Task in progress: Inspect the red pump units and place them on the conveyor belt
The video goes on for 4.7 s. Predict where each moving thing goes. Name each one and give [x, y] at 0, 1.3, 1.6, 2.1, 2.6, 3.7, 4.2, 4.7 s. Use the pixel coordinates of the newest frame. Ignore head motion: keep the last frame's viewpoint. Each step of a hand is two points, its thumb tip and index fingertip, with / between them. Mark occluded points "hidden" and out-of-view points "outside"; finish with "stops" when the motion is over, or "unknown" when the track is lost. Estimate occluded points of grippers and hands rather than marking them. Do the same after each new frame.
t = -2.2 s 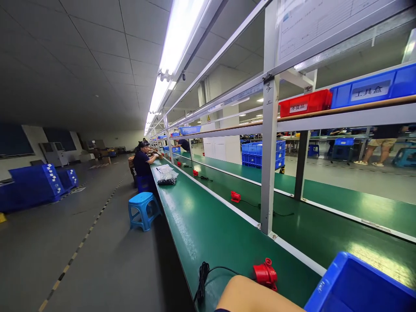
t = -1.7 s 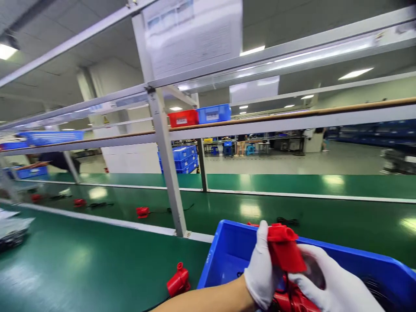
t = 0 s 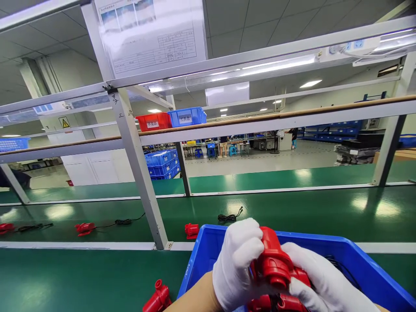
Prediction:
red pump with black cord: [273, 260] [296, 227] stops
red pump with black cord: hidden [275, 275] [275, 275] [254, 258] [266, 248] [270, 264] [279, 261] [342, 162]
left hand: [294, 292]/[267, 250] [265, 261]/[264, 262] [249, 230]/[252, 227] [244, 225]/[244, 222] [245, 228]/[271, 233] outside/[259, 243] [286, 300]/[256, 241] [258, 237]/[255, 226]
right hand: [283, 287]/[275, 282] [298, 193]/[308, 201] [259, 253]/[263, 254] [251, 248]/[255, 254] [262, 251]/[263, 235] [279, 270]/[287, 284] [307, 271]/[287, 267] [382, 151]/[348, 157]

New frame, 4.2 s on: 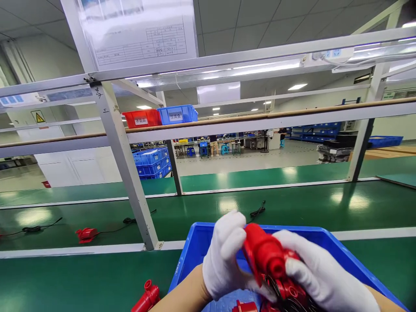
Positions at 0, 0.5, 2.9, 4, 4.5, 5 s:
red pump with black cord: [264, 252] [320, 160] [223, 231] stops
left hand: [270, 287]/[243, 235] [247, 232]/[244, 222] [238, 222]/[245, 230] unknown
right hand: [288, 260]/[272, 257] [352, 150]/[325, 156] unknown

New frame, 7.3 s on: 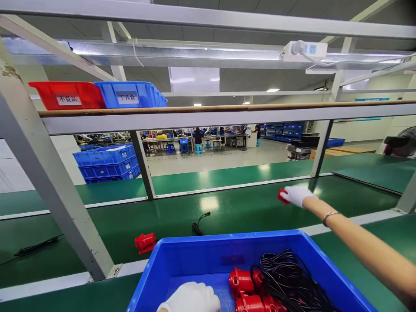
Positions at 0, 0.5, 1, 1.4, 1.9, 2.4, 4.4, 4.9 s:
red pump with black cord: [283, 196] outside stops
red pump with black cord: hidden hidden hidden [233, 275] [229, 271] [224, 292] [287, 228] [287, 228]
left hand: outside [214, 274]/[211, 273] [210, 275]/[210, 278] [214, 261]/[238, 258] [206, 250]/[235, 248] [196, 254]/[232, 270] [223, 268]/[217, 245] [217, 269]/[213, 250]
right hand: [281, 192]/[288, 195] [250, 209]/[256, 213] unknown

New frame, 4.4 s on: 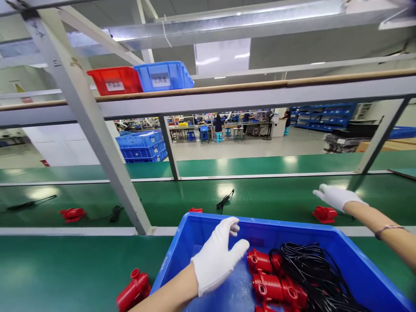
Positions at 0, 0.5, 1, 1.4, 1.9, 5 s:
red pump with black cord: hidden hidden outside [257, 267] [237, 240] [340, 218]
left hand: [244, 242]/[238, 222] [239, 241]/[234, 226] [239, 237]/[238, 231] [250, 251]/[255, 246] [216, 224]/[232, 228] [237, 223]/[249, 241]
right hand: [313, 186]/[322, 193] outside outside [261, 244]/[259, 245] [253, 261]/[246, 249] [329, 173]/[333, 179]

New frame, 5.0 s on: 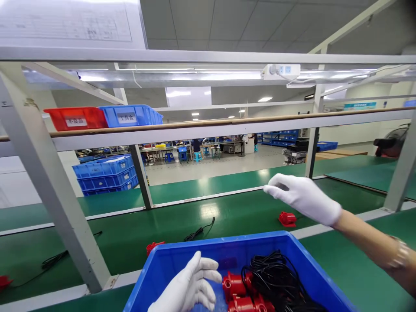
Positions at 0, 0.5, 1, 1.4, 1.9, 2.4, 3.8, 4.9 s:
red pump with black cord: [234, 284] [234, 284] [234, 284] [224, 282] [207, 251] [216, 278] outside [232, 263]
left hand: [203, 249]/[217, 266] [223, 278]/[230, 297] [225, 279]/[218, 276] [215, 256]/[214, 270] [192, 228]/[228, 240] [196, 250]/[229, 256] [197, 257]/[239, 282] outside/[231, 278]

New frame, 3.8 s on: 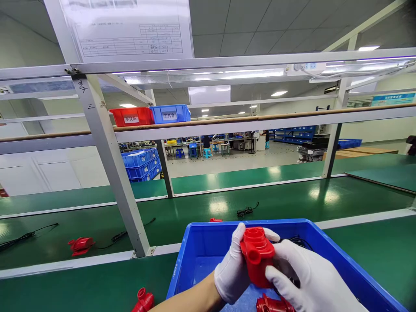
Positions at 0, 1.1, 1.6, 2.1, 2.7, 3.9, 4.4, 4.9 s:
red pump with black cord: [258, 256] [294, 201] [303, 163] [287, 209] stops
red pump with black cord: [261, 272] [261, 272] [261, 272] [261, 272] [259, 276] [257, 243] [262, 244] [256, 248]
left hand: [240, 222]/[275, 240] [267, 280]/[258, 247] unknown
right hand: [267, 269]/[260, 254] [310, 204]/[303, 213] [305, 167]/[311, 168] [286, 193]/[290, 192] [253, 263]/[255, 265] [256, 259]/[255, 244] [269, 254]/[258, 236] [277, 254]/[258, 227]

